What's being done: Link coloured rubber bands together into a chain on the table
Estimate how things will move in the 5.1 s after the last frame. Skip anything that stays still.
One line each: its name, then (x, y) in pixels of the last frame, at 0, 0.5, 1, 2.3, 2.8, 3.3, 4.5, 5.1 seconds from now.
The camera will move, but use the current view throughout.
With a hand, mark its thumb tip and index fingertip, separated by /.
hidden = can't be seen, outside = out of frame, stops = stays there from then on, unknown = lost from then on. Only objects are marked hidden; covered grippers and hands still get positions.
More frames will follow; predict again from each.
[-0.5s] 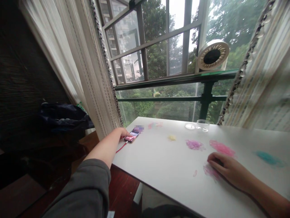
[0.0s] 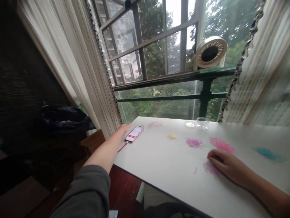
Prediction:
rubber band chain: hidden (216, 150) (214, 152) (210, 153) (210, 149) (211, 152) stops
left hand: (134, 123)/(131, 129) (218, 151)/(210, 147) (215, 155)/(213, 153) (209, 155)/(208, 155) (205, 151)/(204, 151) (208, 153)/(207, 154) stops
right hand: (208, 159)/(210, 163) (217, 152)/(217, 156) (217, 152)/(216, 154) (214, 154)/(213, 155) stops

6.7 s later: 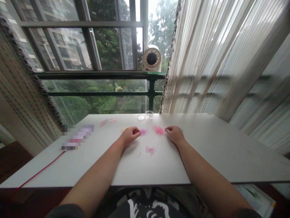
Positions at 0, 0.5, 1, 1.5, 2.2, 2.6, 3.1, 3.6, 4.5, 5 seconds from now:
rubber band chain: (165, 131) (165, 131) (166, 130) (171, 128) (165, 131) (170, 131) (165, 133) (148, 143) stops
single pink rubber band: (139, 154) (139, 154) (139, 154) (139, 154) (139, 154) (139, 154) (139, 155) (139, 155) (148, 143) (148, 142)
left hand: (140, 134)/(139, 134) (142, 135)/(140, 136) (141, 135)/(140, 136) (141, 135)/(140, 135) (142, 135)/(141, 136) (141, 134)/(139, 135) (141, 147)/(135, 149) (138, 154)/(138, 154) (149, 144)/(147, 144) (148, 143)/(146, 143)
right hand: (167, 130)/(165, 131) (168, 128)/(165, 129) (170, 123)/(165, 128) (173, 123)/(171, 125) (168, 125)/(167, 125) (172, 125)/(170, 126) (167, 126)/(166, 128) (151, 144)/(148, 145) (151, 143)/(151, 145) (151, 143)/(151, 144)

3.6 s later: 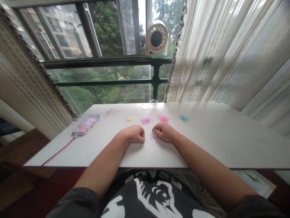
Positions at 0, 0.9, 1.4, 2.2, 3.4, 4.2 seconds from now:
single pink rubber band: (144, 142) (153, 132) (153, 130) stops
left hand: (143, 141)/(143, 141) (153, 132)/(152, 132) (152, 131)/(151, 131) stops

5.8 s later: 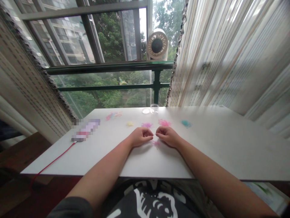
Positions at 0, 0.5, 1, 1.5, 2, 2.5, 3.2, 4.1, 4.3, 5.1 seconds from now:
left hand: (153, 138)/(152, 137) (144, 128)/(144, 128) (140, 124)/(141, 124) (150, 144)/(152, 140) (152, 140)/(152, 141) (153, 139)/(153, 139) (152, 138)/(152, 136) (147, 132)/(147, 132) (144, 130)/(144, 130) (143, 126)/(144, 126)

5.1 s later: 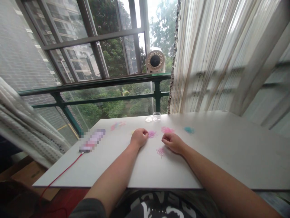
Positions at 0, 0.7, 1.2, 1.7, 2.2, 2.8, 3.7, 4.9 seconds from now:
left hand: (147, 134)/(148, 134) (151, 140)/(152, 140) (157, 152)/(159, 148) (157, 149)/(157, 149) (157, 144)/(157, 146) (157, 143)/(157, 143) (156, 145)/(157, 146) (156, 144)/(157, 146)

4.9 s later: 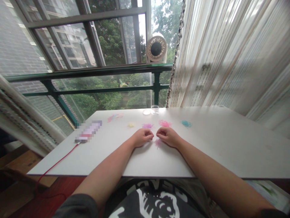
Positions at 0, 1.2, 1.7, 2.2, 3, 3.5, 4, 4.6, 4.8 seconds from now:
left hand: (153, 137)/(153, 138) (154, 137)/(154, 138) (153, 134)/(153, 136) (154, 134)/(154, 135) (146, 128)/(146, 128) (147, 129)/(147, 129) (155, 141)/(156, 142) (153, 140)/(154, 141) (154, 139)/(154, 139)

